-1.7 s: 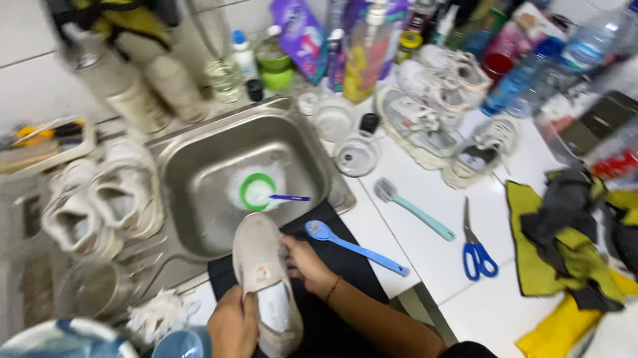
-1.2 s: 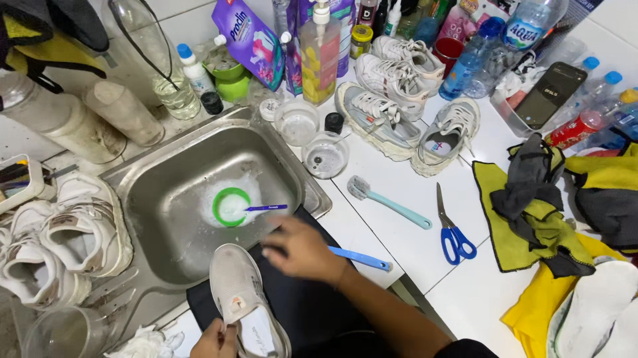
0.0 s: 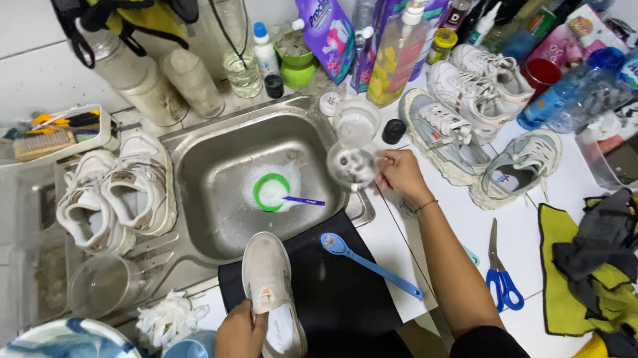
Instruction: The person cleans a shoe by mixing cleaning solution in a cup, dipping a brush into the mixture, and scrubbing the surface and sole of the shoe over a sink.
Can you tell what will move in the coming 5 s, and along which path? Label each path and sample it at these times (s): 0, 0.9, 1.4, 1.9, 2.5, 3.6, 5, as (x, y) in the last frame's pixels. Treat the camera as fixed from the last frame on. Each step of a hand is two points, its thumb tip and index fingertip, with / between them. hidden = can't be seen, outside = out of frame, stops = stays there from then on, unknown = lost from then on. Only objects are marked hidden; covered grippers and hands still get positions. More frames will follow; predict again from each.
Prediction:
clear plastic cup with dark specks: (353, 164) (302, 198) (291, 203) (335, 177) (377, 168) stops
clear round plastic tub: (356, 120) (356, 120) (356, 120) (356, 120) (356, 120) (367, 118) (379, 129)
left hand: (264, 312)/(253, 319) (263, 311)/(256, 322) (264, 310)/(258, 317) (264, 309)/(257, 316) (265, 311)/(256, 313) (308, 288)/(292, 268) (310, 297)/(304, 288)
right hand: (382, 163)/(372, 157) (309, 195)/(298, 184) (297, 215)/(270, 216) (358, 161)/(346, 153) (402, 131)/(404, 124) (396, 113)/(389, 114) (413, 133)/(410, 132)

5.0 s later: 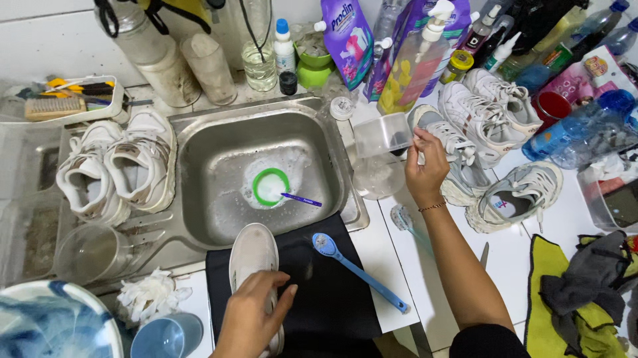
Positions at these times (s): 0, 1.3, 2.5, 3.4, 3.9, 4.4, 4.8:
clear round plastic tub: (383, 135) (209, 228) (200, 231) (197, 234) (200, 234) (205, 224) (204, 222)
blue plastic cup: (166, 336) (172, 337) (231, 208) (90, 324) outside (255, 188) (395, 173)
left hand: (293, 290)/(288, 281) (205, 243)/(176, 249) (177, 249)/(171, 242) (183, 253)/(171, 247) (184, 253)/(172, 248) (186, 245)/(175, 241) (185, 239)/(175, 234)
right hand: (416, 144)/(413, 142) outside/(148, 322) (224, 241)/(174, 216) outside outside (237, 240)/(223, 169) (385, 198)/(389, 158)

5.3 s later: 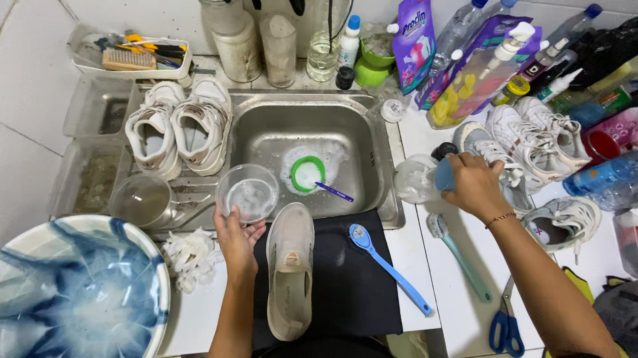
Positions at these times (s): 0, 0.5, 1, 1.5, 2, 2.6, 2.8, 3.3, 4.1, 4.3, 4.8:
clear round plastic tub: (247, 194) (240, 197) (236, 207) (237, 216) (241, 212) (238, 201) (245, 196) (240, 200) (237, 209) (239, 213) (236, 219)
blue plastic cup: (451, 174) (466, 150) (112, 239) (120, 274) (68, 330) (267, 182) (277, 176) (269, 170) (75, 271) (101, 267) (76, 323)
left hand: (233, 207)/(221, 201) (226, 211)/(215, 206) (220, 213)/(208, 209) (227, 227)/(215, 220) (230, 222)/(218, 215) (226, 212)/(217, 205) (230, 206)/(223, 199) (229, 213)/(219, 202) (212, 231)/(215, 222) (199, 240)/(201, 230) (200, 241)/(199, 233)
right hand: (444, 194)/(450, 158) (440, 171)/(426, 151) (148, 278)/(83, 289) (110, 314)/(102, 322) (96, 356)/(45, 304) (281, 209)/(256, 162) (290, 199)/(270, 160) (279, 193)/(253, 163) (102, 299)/(55, 323) (109, 297)/(91, 310) (112, 333)/(47, 306)

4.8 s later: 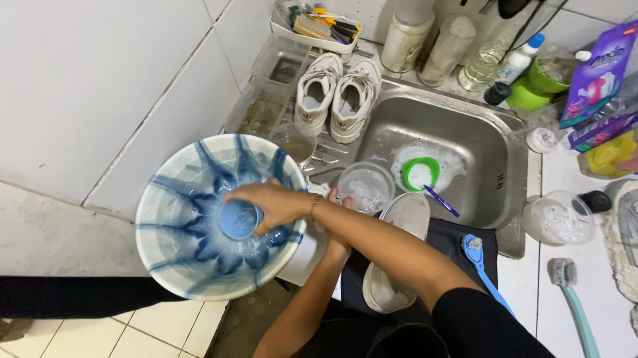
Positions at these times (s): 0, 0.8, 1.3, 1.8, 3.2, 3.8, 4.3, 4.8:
clear plastic cup with dark specks: (558, 218) (558, 218) (558, 218) (558, 218) (558, 218) (569, 222) stops
clear round plastic tub: (366, 189) (416, 177) (490, 172) (553, 165) (572, 177) (581, 176) stops
blue plastic cup: (240, 218) (445, 166) (563, 189) (580, 235) (512, 298) (502, 295) stops
clear pump bottle with yellow and pink label: (610, 156) (610, 156) (610, 156) (610, 156) (610, 156) (610, 156) (610, 156) outside
left hand: (325, 197)/(322, 190) (398, 183)/(383, 171) (467, 172)/(452, 161) (530, 162)/(516, 154) (536, 171)/(544, 176) (543, 205)/(548, 213) (549, 215)/(545, 224) (551, 178)/(544, 186)
right hand: (258, 238)/(225, 197) (465, 195)/(460, 144) (589, 216)/(621, 162) (609, 256)/(619, 214) (558, 315)/(584, 275) (573, 311)/(602, 262) outside outside

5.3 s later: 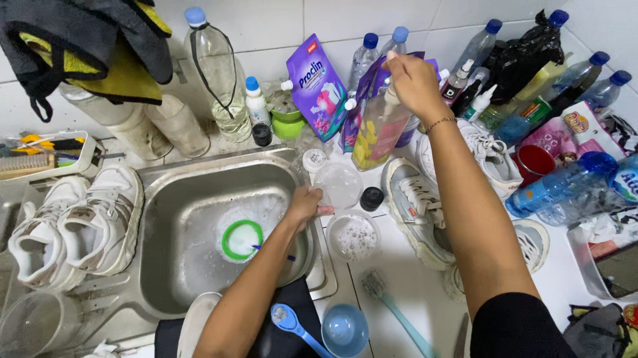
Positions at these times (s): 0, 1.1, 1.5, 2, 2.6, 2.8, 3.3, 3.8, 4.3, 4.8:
clear round plastic tub: (337, 186) (357, 105) stops
clear pump bottle with yellow and pink label: (381, 124) (381, 139) (381, 140) (384, 136) (383, 139) (383, 140) (382, 138) stops
left hand: (322, 192)/(325, 192) (336, 105)/(334, 90) (336, 107)/(334, 90) (337, 107)/(333, 88) (336, 112)/(332, 94) stops
right hand: (392, 54)/(382, 68) (363, 49)/(370, 60) (368, 43)/(365, 61) (361, 44)/(368, 67) (370, 18)/outside (354, 34)/(379, 4) (360, 26)/outside (355, 23)/outside (366, 7)/outside (368, 3)/outside

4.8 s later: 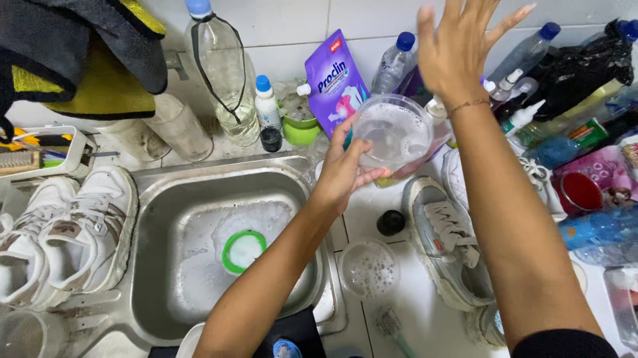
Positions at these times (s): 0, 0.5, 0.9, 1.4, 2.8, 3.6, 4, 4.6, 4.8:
clear round plastic tub: (392, 131) (393, 131) (394, 130) (394, 132) (396, 128) (382, 144) (343, 150) (317, 175) (311, 187)
clear pump bottle with yellow and pink label: (411, 157) (413, 159) (416, 157) (418, 158) (418, 155) (381, 101) (380, 122) (395, 138) (401, 153)
left hand: (366, 141)/(359, 116) (367, 140)/(360, 115) (368, 142)/(361, 116) (367, 140)/(362, 116) (369, 139)/(362, 115) (356, 144)/(354, 129) (319, 159)/(316, 138) (287, 193)/(284, 161) (280, 209)/(276, 174)
right hand: (427, 6)/outside (427, 5)/outside (419, 10)/outside (426, 13)/outside (417, 11)/outside (413, 38)/(409, 61) (348, 69)/(362, 48) (394, 91)/(399, 81) (427, 107)/(432, 100)

